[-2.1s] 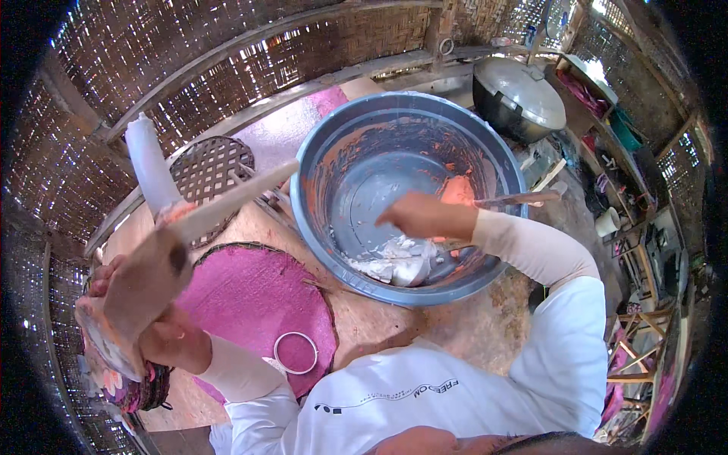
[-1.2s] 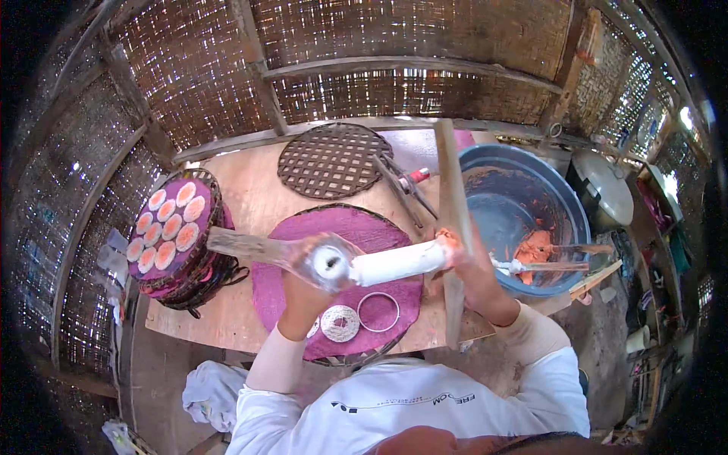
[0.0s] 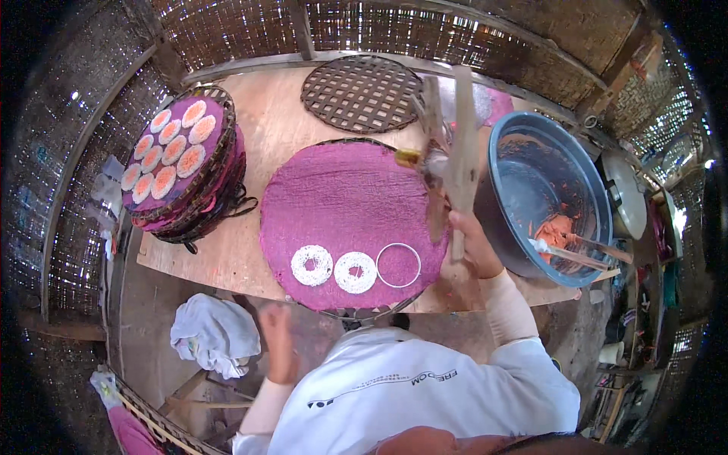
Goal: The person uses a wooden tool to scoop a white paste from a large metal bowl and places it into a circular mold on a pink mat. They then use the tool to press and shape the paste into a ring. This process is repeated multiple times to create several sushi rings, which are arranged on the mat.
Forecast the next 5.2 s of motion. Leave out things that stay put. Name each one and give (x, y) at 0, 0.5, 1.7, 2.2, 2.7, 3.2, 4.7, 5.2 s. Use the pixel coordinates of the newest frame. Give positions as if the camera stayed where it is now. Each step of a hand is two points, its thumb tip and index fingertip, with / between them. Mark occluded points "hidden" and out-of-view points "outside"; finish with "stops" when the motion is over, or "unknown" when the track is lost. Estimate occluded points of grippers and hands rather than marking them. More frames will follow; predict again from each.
wooden plunger with white piston: (462, 165) (476, 179) (311, 247) (311, 259) (330, 248) (297, 262) (231, 275) (216, 272)
wooden-handled press barrel with brass nozzle: (432, 163) (452, 176) (300, 276) (300, 280) (319, 271) (295, 282) (242, 305) (230, 298)
white ring mold: (398, 265) (398, 265) (398, 265) (398, 265) (398, 265) (398, 265) (330, 277) (374, 284)
round woven tray with pink mat: (353, 227) (353, 228) (332, 222) stops
left hand: (287, 309)/(279, 305) (341, 314)/(344, 318) (173, 257)/(197, 213) (204, 245)/(220, 251) (229, 234)/(239, 246) (196, 244)/(210, 260) (270, 286)/(241, 270) (253, 283)/(230, 269)
right hand: (451, 214)/(439, 194) (461, 227)/(451, 208) (368, 243)/(371, 258) (350, 264)/(368, 263) (362, 254)/(392, 251) (331, 273)/(360, 272) (339, 299)/(314, 261) (383, 300)/(367, 258)

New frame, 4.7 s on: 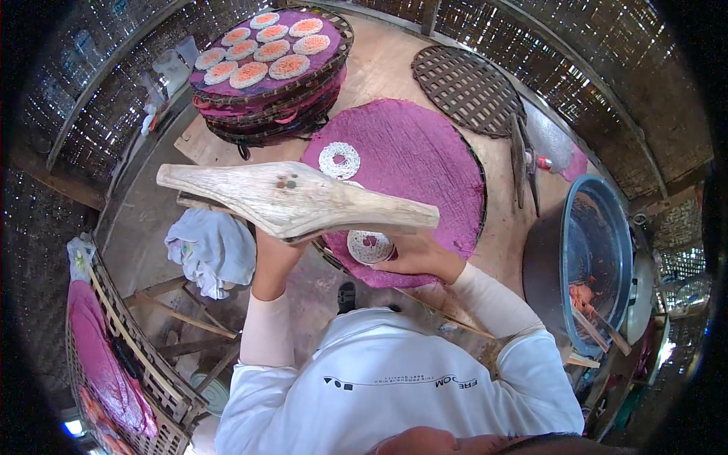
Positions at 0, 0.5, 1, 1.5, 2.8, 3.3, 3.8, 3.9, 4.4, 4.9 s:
wooden plunger with white piston: (287, 196) (270, 186) (324, 184) (465, 174) (455, 201) (429, 214) (439, 217) (441, 214) (413, 218) (438, 205)
wooden-handled press barrel with brass nozzle: (284, 232) (272, 219) (317, 218) (433, 180) (423, 209) (409, 227) (423, 237) (426, 235) (400, 236) (414, 221)
white ring mold: (371, 242) (416, 267) (414, 245) (407, 240) stops
left hand: (326, 225)/(300, 195) (305, 213)/(286, 189) (354, 219)/(338, 192) (360, 207)/(339, 171) (358, 60)/(413, 51) (349, 125)/(354, 146) (361, 142)/(361, 161) (364, 140)/(364, 160) (329, 140)/(331, 162) (392, 191)/(417, 170)
right hand: (377, 268)/(369, 220) (432, 286)/(425, 239) (418, 267)/(431, 220) (447, 234)/(441, 221) (474, 243)/(456, 238) (451, 228)/(456, 259) (461, 229)/(473, 256) (463, 227)/(481, 250) (432, 235)/(459, 255) (468, 220)/(460, 246)

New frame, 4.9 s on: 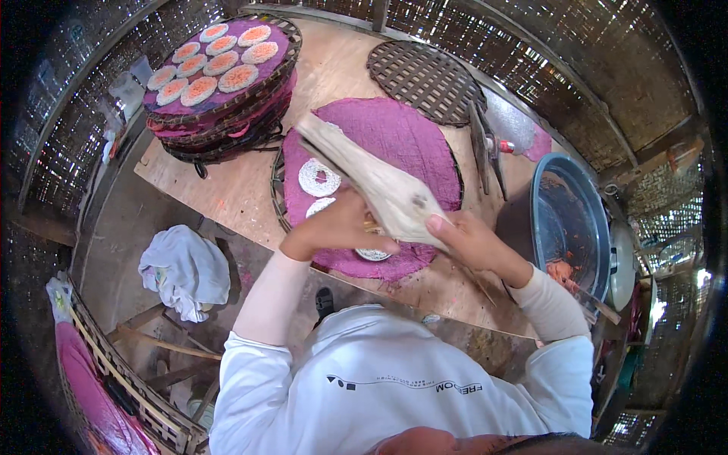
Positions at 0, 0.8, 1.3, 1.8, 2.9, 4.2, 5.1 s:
wooden plunger with white piston: (400, 202) (252, 184) (253, 197) (441, 228) (597, 185) (548, 141) (494, 111)
wooden-handled press barrel with brass nozzle: (378, 222) (258, 215) (261, 229) (394, 213) (537, 172) (547, 184) (486, 123)
white ring mold: (373, 243) (376, 237) (364, 192) stops
wooden spatula coated in white paste: (574, 303) (574, 303) (574, 303) (574, 303) (583, 306) (610, 279) (536, 219)
left hand: (352, 193)/(374, 170) (287, 204)/(276, 190) (287, 203)/(267, 177) (410, 235)/(419, 212) (559, 180)/(565, 140) (548, 180)/(560, 165) (498, 123)/(495, 108)
right hand: (433, 215)/(428, 241) (382, 261)/(376, 203) (378, 180)/(389, 140) (480, 85)/(463, 82) (575, 251)/(575, 245) (584, 272)/(592, 243) (510, 275)/(528, 248)

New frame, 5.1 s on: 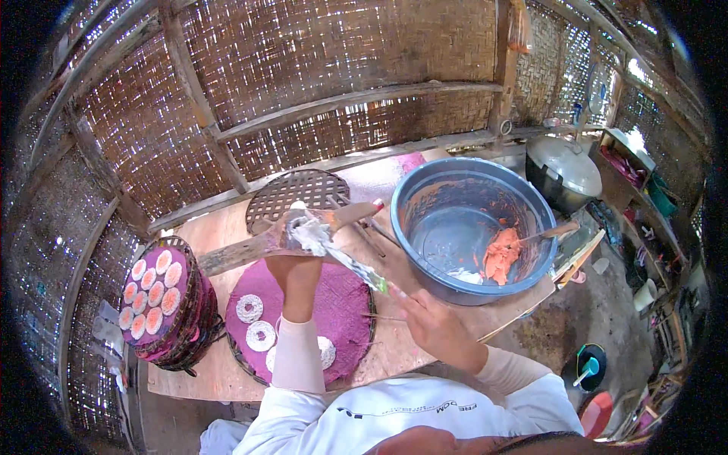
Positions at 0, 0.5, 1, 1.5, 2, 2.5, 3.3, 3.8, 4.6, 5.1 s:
wooden plunger with white piston: (300, 223) (310, 220) (302, 225) (317, 314) (336, 292) (281, 324) (273, 288) (282, 304) (283, 297) (284, 309)
wooden-handled press barrel with brass nozzle: (301, 235) (319, 244) (266, 250) (238, 286) (256, 316) (286, 353) (266, 308) (275, 321) (278, 312) (282, 325)
wooden spatula coated in white paste: (364, 273) (379, 263) (504, 259) (502, 270) stops
left hand: (307, 229)/(301, 219) (324, 230)/(318, 220) (282, 248)/(264, 236) (250, 306)/(250, 280) (286, 315)/(270, 303) (308, 369)/(293, 342) (187, 287)/(204, 264) (206, 295)/(217, 302) (213, 287)/(222, 300) (217, 299)/(227, 312)
right hand: (407, 313)/(395, 288) (411, 287)/(402, 263) (497, 259)/(499, 258) (376, 305)/(334, 298) (331, 292)/(328, 266) (295, 376)/(274, 305) (310, 284)/(327, 310) (311, 299)/(337, 316) (303, 292)/(343, 299) (300, 303)/(343, 310)

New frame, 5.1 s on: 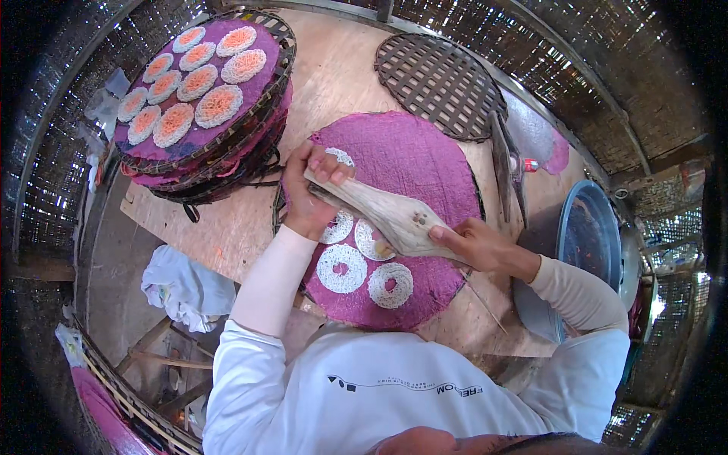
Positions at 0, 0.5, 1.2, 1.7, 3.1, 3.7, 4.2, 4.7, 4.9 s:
wooden plunger with white piston: (404, 223) (405, 184) (268, 173) (252, 174) (209, 202) (254, 199) (459, 317) (590, 352) (596, 361)
wooden-handled press barrel with brass nozzle: (387, 242) (377, 209) (268, 209) (253, 208) (210, 239) (251, 236) (418, 305) (517, 311) (521, 318)
white ring mold: (378, 237) (378, 237) (380, 232) (441, 251) (361, 261) stops
round woven tray with pink mat: (380, 220) (380, 220) (380, 220) (380, 220) (411, 176) (408, 216) (402, 216) stops
left hand: (302, 140)/(308, 170) (416, 218)/(411, 172) (304, 209)/(279, 177) (287, 213)/(273, 184) (246, 232)/(222, 204) (287, 230)/(275, 202) (466, 353)/(501, 323) (507, 330)/(524, 308) (508, 335)/(523, 312)
right hand: (432, 232)/(456, 262) (463, 193)/(420, 237) (380, 259)/(386, 204) (436, 276)/(447, 217) (510, 199)/(494, 188) (450, 294)/(435, 288) (562, 296)/(546, 280) (589, 334)/(633, 293) (579, 368)/(617, 334)

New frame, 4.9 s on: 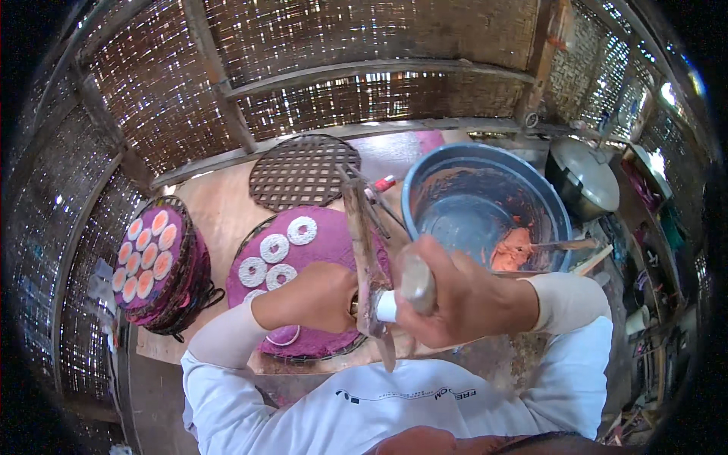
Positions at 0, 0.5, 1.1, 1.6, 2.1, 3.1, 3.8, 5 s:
wooden plunger with white piston: (409, 293) (560, 201) (466, 162) (449, 176) (451, 179) (451, 180) (445, 182) (445, 185)
wooden-handled press barrel with brass nozzle: (369, 303) (423, 270) (417, 203) (428, 217) (435, 219) (440, 210) stops
wooden spatula coated in white paste: (518, 274) (518, 274) (507, 281) (522, 266) (511, 276) (484, 253) (504, 255) (512, 262)
left hand: (362, 321)/(368, 297) (444, 291)/(446, 260) (435, 184)/(418, 165) (437, 195)/(424, 183) (444, 211)/(445, 187) (451, 203)/(437, 179) (449, 202)/(439, 181) (447, 202)/(441, 187)
right hand: (403, 311)/(395, 255) (619, 165)/(617, 167) (495, 281)/(497, 269) (530, 271)/(529, 269) (508, 278)/(511, 280) (464, 264)/(466, 260) (493, 263)/(495, 263) (512, 268)/(514, 268)

